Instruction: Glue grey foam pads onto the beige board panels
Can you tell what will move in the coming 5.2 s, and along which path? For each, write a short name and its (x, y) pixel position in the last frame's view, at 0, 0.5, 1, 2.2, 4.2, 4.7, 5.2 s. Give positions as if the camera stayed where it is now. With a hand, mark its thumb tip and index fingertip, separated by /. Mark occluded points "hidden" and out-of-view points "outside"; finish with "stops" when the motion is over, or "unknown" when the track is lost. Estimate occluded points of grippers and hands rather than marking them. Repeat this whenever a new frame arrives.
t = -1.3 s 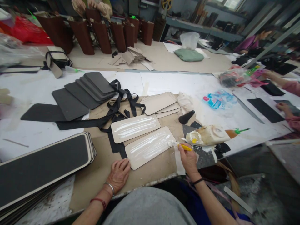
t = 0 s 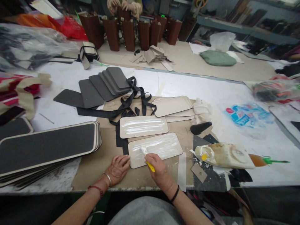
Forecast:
yellow-handled glue brush: (148, 161) (154, 154) (184, 153) (186, 148) hidden hidden (180, 156)
grey foam pad: (119, 77) (119, 77) (119, 77) (119, 77) (120, 77) (106, 56) (151, 70)
left hand: (125, 167)/(131, 163) (126, 168)/(130, 163) (125, 167)/(130, 163) (158, 108)/(157, 110) (121, 85)/(123, 86) (92, 49)/(93, 50) (136, 72)/(135, 79)
right hand: (150, 162)/(144, 158) (149, 154)/(149, 152) (181, 152)/(182, 151) (184, 148)/(183, 147) unknown

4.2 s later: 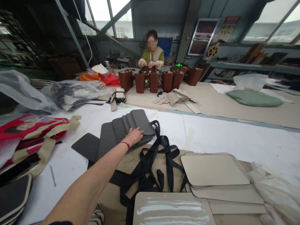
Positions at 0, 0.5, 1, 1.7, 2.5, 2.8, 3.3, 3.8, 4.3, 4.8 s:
grey foam pad: (142, 122) (133, 108) (234, 198) hidden outside outside outside outside outside outside
left hand: (142, 134)/(144, 135) (121, 111)/(122, 109) unknown

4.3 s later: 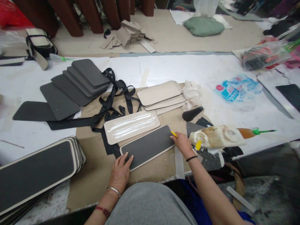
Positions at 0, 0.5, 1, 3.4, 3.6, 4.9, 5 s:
yellow-handled glue brush: (174, 134) (174, 134) (176, 134) hidden (114, 143) (82, 156) (89, 153)
beige board panel: (147, 148) (147, 148) (147, 148) (97, 167) (29, 180) (25, 173) (25, 172)
grey foam pad: (147, 147) (149, 146) (148, 146) (99, 165) (36, 175) (26, 172) (25, 171)
left hand: (125, 166)/(133, 157) (125, 167)/(132, 158) (129, 166)/(131, 158) (32, 190)/(44, 189) outside unknown

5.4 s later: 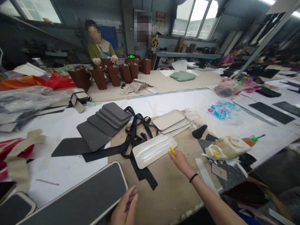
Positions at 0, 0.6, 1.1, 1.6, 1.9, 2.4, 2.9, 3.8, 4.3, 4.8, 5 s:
yellow-handled glue brush: (173, 152) (179, 141) (192, 147) (166, 156) (166, 152) (187, 142) (181, 155) (185, 168) (169, 180) (175, 166) (193, 155)
beige board panel: (155, 150) (158, 149) (172, 156) (169, 158) (169, 157) (168, 158) (168, 161) stops
left hand: (140, 192)/(138, 184) (139, 162)/(137, 162) (157, 178)/(155, 184) (154, 176)/(153, 180) (155, 175)/(153, 181) (157, 174)/(154, 181) (156, 176)/(152, 182) (156, 176)/(150, 181) (152, 178)/(151, 181) stops
right hand: (169, 152)/(170, 156) (179, 144)/(178, 144) (187, 145)/(185, 149) (162, 153)/(162, 158) (163, 150)/(163, 153) (185, 140)/(183, 141) (181, 153)/(177, 151) (187, 170)/(181, 166) (167, 183)/(163, 179) (174, 165)/(172, 164) (191, 155)/(190, 154)

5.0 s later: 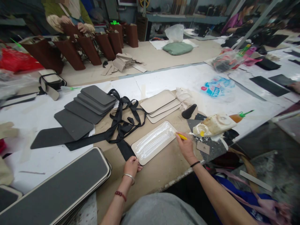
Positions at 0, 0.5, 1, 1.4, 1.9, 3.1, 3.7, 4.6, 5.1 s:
yellow-handled glue brush: (179, 135) (177, 143) (183, 131) (180, 127) (166, 139) (175, 115) (159, 95) (171, 87) (164, 95)
left hand: (140, 159)/(137, 161) (140, 160)/(137, 163) (140, 160)/(137, 163) (140, 160)/(137, 163) (139, 158)/(139, 159) (138, 159)/(138, 162) (150, 120)/(151, 115) (150, 116)/(151, 112) (147, 122)/(144, 117)
right hand: (177, 135)/(176, 134) (176, 143)/(173, 142) (182, 131)/(179, 130) (180, 128)/(177, 127) (165, 139)/(162, 139) (172, 113)/(171, 115) (156, 93)/(156, 96) (170, 88)/(169, 89) (161, 91)/(162, 93)

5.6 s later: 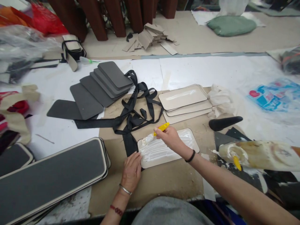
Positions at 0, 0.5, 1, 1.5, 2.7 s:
yellow-handled glue brush: (190, 112) (184, 131) (204, 135) (180, 149) (212, 145)
left hand: (138, 163)/(142, 157) (146, 167)/(143, 158) stops

